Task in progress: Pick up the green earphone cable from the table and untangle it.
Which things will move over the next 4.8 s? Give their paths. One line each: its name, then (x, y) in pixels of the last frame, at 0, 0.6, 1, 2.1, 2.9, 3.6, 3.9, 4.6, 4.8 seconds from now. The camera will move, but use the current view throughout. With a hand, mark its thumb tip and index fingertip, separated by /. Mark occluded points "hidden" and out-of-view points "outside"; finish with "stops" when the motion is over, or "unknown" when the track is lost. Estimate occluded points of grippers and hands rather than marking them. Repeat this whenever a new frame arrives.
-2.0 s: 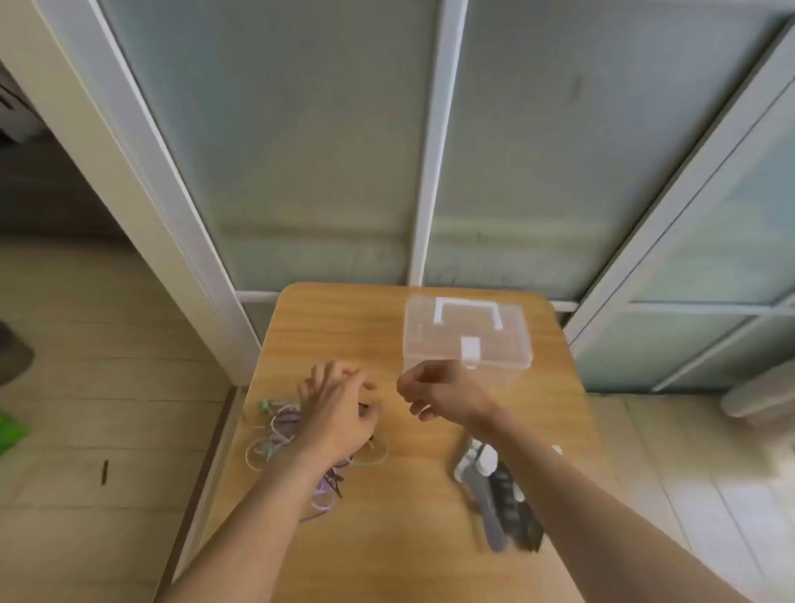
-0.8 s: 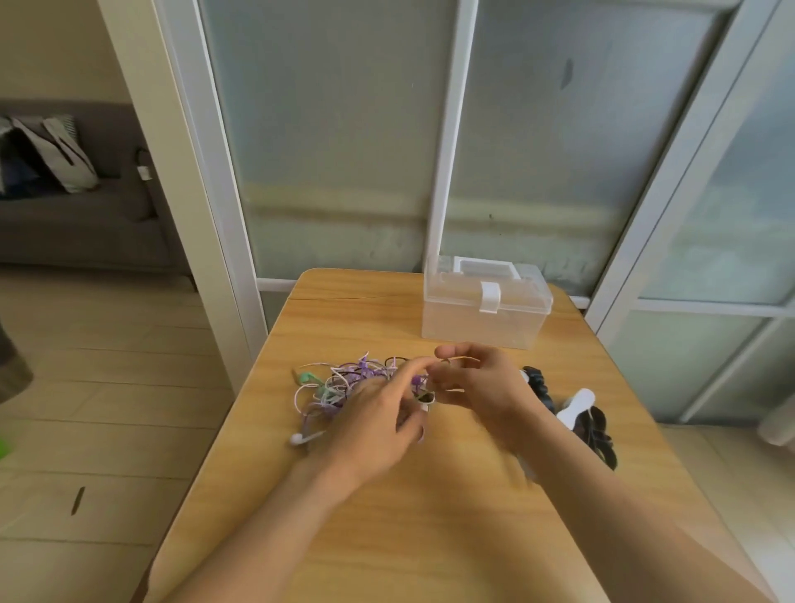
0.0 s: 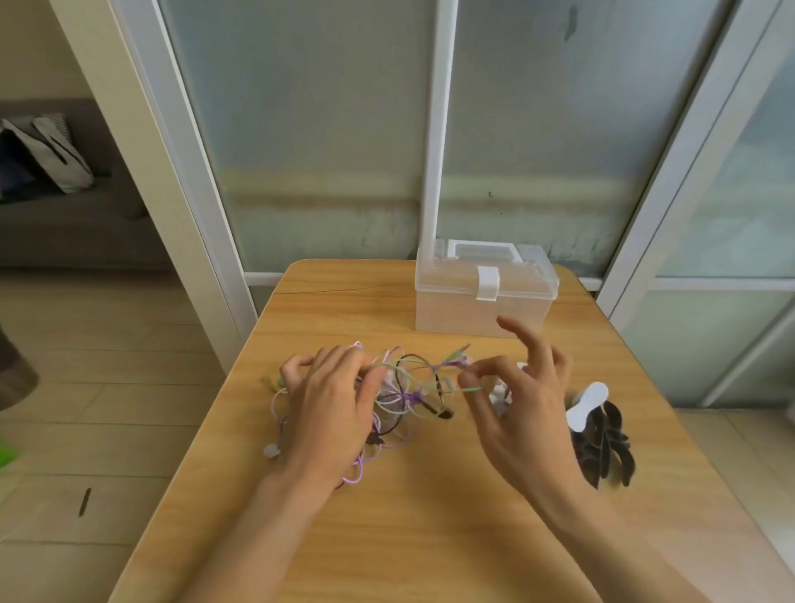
green earphone cable: (445, 385) (432, 362) (398, 371) (393, 354) (485, 427) (497, 333) (460, 359) (520, 347) (514, 359)
tangled bundle of purple, white and black earphones: (373, 408) (365, 429) (358, 428) (337, 435) (339, 426) (321, 424) (321, 424) (330, 427) (342, 428)
left hand: (381, 367)/(370, 379) (367, 356)/(353, 369) (316, 326)/(321, 354) (255, 341)/(234, 339) (383, 389)/(399, 385) (423, 406)/(410, 312) (470, 414)/(475, 385) (397, 378)/(384, 393) (359, 382)/(355, 374)
right hand: (461, 377)/(464, 380) (474, 361)/(473, 409) (454, 384)/(496, 420) (499, 353)/(494, 368) (523, 349)/(514, 362) (554, 323)/(516, 333) (497, 350)/(459, 364) (606, 321)/(589, 344) (623, 339)/(614, 355)

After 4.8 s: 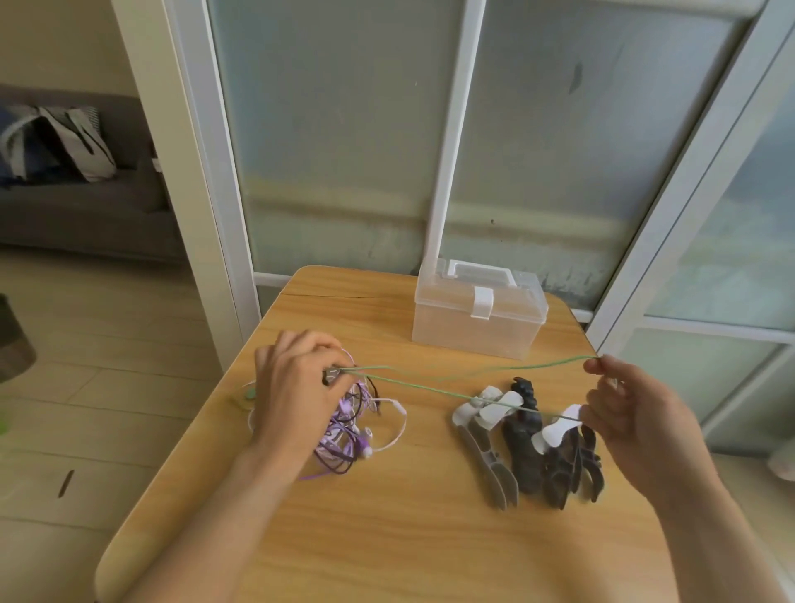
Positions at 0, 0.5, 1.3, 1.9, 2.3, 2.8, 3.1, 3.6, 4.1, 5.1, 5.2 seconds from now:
green earphone cable: (497, 369) (418, 430) (462, 378) (438, 428) (452, 391) (451, 395) (467, 436) (490, 358) (462, 445) (476, 390) (472, 392)
tangled bundle of purple, white and black earphones: (335, 416) (321, 420) (343, 436) (342, 440) (344, 423) (379, 438) (398, 444) (376, 396) (370, 400) (380, 405) (382, 407)
left hand: (354, 380)/(351, 371) (415, 426)/(412, 434) (371, 400)/(381, 372) (372, 404)/(377, 383) (342, 353)/(341, 358) (368, 357)/(372, 335) (440, 403)/(434, 400) (383, 357)/(391, 319) (386, 366)/(396, 341) (356, 372)/(365, 316) (381, 364)/(384, 322)
right hand: (596, 361)/(587, 374) (395, 440)/(395, 405) (499, 379)/(493, 390) (438, 379)/(452, 407) (435, 382)/(435, 401) (450, 359)/(440, 373) (441, 347)/(438, 366) (512, 331)/(480, 343) (430, 410)/(430, 435) (482, 348)/(466, 354) (472, 347)/(454, 352)

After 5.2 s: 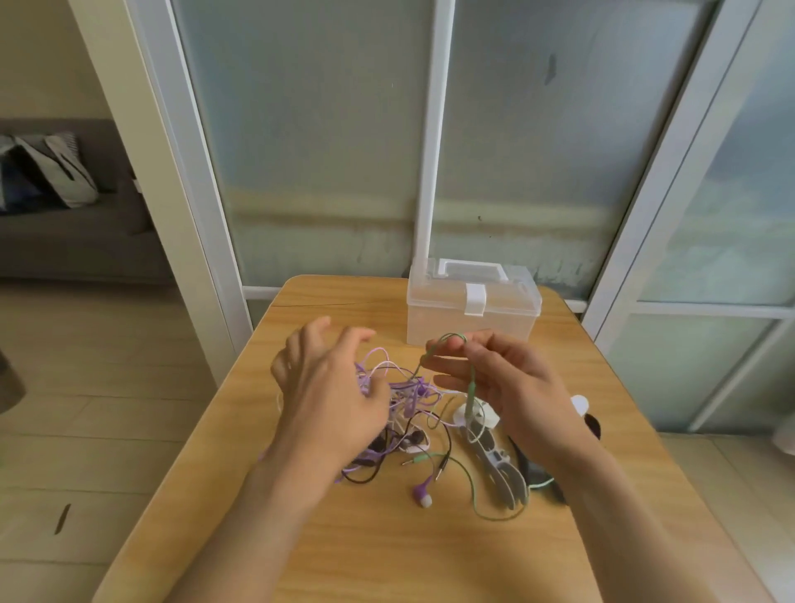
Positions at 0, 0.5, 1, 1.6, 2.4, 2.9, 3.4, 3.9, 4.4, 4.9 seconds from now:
green earphone cable: (471, 390) (493, 366) (473, 487) (478, 498) (528, 486) (478, 500) (471, 419) (476, 463) (459, 404) (454, 417)
tangled bundle of purple, white and black earphones: (379, 413) (379, 438) (374, 436) (372, 436) (368, 442) (361, 433) (363, 440) (369, 443) (389, 455) (390, 450)
left hand: (376, 369)/(376, 326) (423, 394)/(424, 394) (413, 397)/(408, 383) (383, 400)/(377, 383) (373, 399)/(384, 374) (352, 386)/(362, 375) (328, 391)/(350, 387) (298, 380)/(301, 362) (420, 398)/(429, 390) (391, 354)/(395, 363)
right hand: (467, 344)/(449, 351) (503, 322)/(484, 323) (494, 381)/(457, 384) (464, 406)/(420, 436) (378, 413)/(377, 387) (417, 409)/(414, 413) (441, 393)/(437, 382) (457, 463)/(460, 471) (456, 355)/(453, 363) (424, 395)/(428, 408)

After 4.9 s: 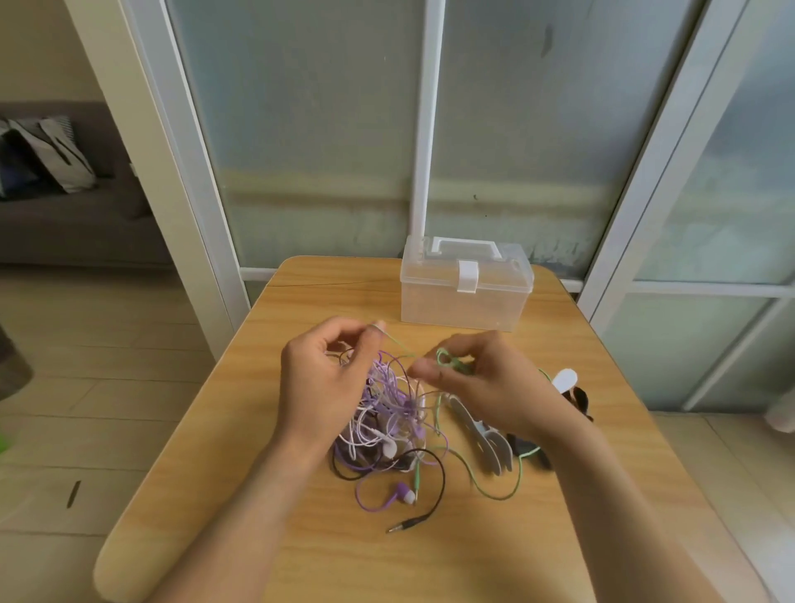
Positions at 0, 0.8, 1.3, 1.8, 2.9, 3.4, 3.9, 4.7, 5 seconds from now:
green earphone cable: (441, 385) (455, 378) (444, 448) (376, 341) (368, 334) (364, 360) (393, 341) (458, 382) (455, 428)
tangled bundle of purple, white and black earphones: (379, 416) (356, 367) (360, 411) (366, 428) (357, 422) (363, 427) (363, 425) (379, 411) (371, 419)
left hand: (380, 326)/(384, 334) (265, 298)/(290, 326) (326, 312)/(333, 353) (345, 317)/(349, 358) (346, 325)/(332, 330) (358, 333)/(357, 335) (291, 313)/(294, 317) (401, 393)/(397, 364) (382, 377)/(378, 375)
right hand: (411, 364)/(416, 378) (468, 305)/(452, 323) (370, 374)/(391, 349) (351, 372)/(363, 367) (370, 365)/(367, 362) (362, 370)/(365, 380) (404, 357)/(395, 341) (480, 310)/(477, 308) (429, 381)/(421, 365)

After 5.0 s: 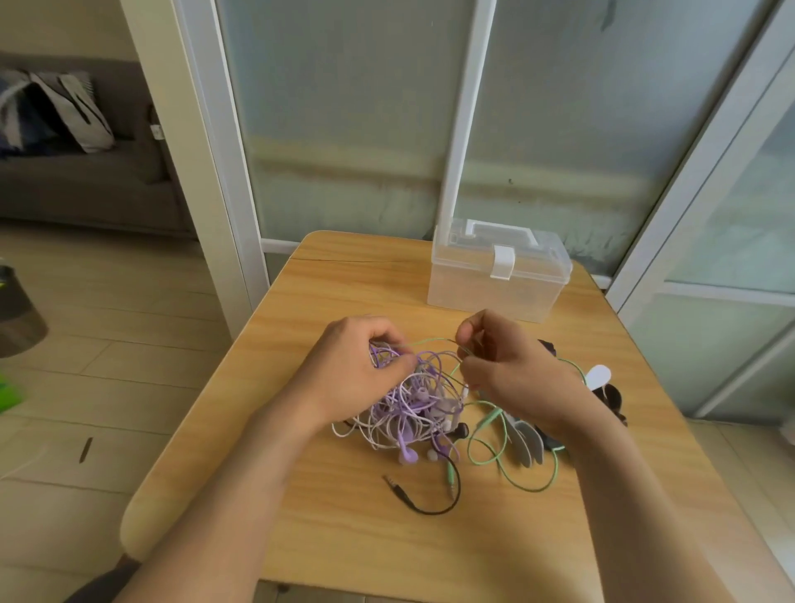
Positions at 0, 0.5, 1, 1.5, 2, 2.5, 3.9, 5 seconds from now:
green earphone cable: (491, 416) (506, 433) (488, 449) (482, 447) (491, 454) (492, 447) (485, 427) (390, 406)
tangled bundle of purple, white and black earphones: (404, 400) (410, 400) (419, 397) (422, 401) (420, 411) (421, 423) (401, 416) (377, 373)
left hand: (416, 358)/(412, 356) (414, 348)/(411, 352) (433, 353)/(435, 347) (451, 382)/(447, 348) (424, 370)/(434, 339) (437, 379)/(447, 342) (409, 363)/(418, 344) (381, 282)/(407, 310)
right hand: (465, 367)/(458, 349) (445, 372)/(441, 372) (431, 336)/(438, 337) (448, 322)/(449, 325) (423, 364)/(432, 343) (433, 369)/(441, 373) (495, 315)/(478, 334) (444, 371)/(446, 348)

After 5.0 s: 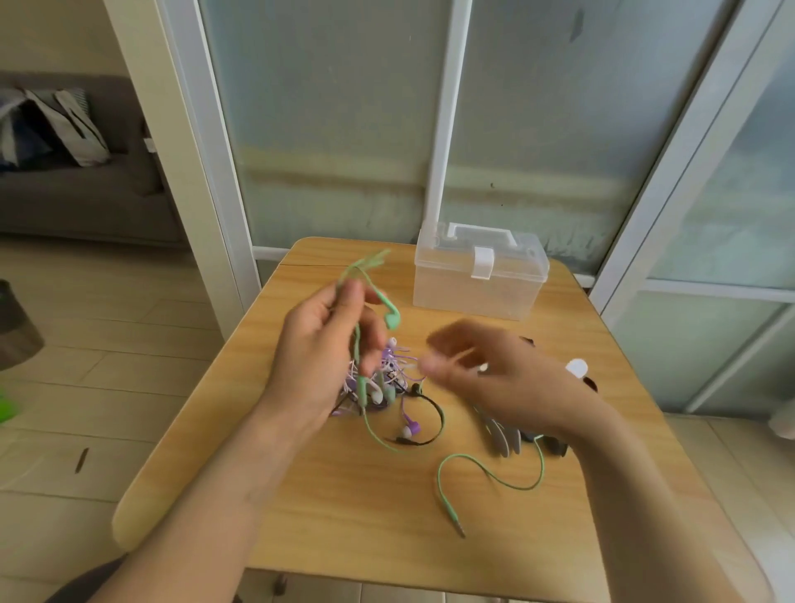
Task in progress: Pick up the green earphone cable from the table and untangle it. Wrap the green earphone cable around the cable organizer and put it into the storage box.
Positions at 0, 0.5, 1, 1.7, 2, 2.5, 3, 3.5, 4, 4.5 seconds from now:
green earphone cable: (366, 398) (368, 382) (399, 484) (429, 374) (416, 382) (432, 399) (402, 369) (423, 379) (416, 370) (370, 374)
left hand: (356, 282)/(382, 307) (287, 309)/(290, 328) (311, 277)/(304, 340) (433, 375)/(460, 385) (419, 356)/(432, 352) (427, 398)/(451, 415) (398, 342)/(423, 333) (411, 366)/(426, 375) (407, 353)/(394, 379) (383, 337)/(390, 317)
right hand: (415, 363)/(422, 343) (437, 505)/(463, 419) (451, 463)/(458, 460) (462, 369)/(461, 386) (425, 404)/(419, 418) (443, 401)/(468, 401) (422, 399)/(417, 418) (445, 382)/(434, 376) (516, 365)/(503, 348) (378, 452)/(393, 476)

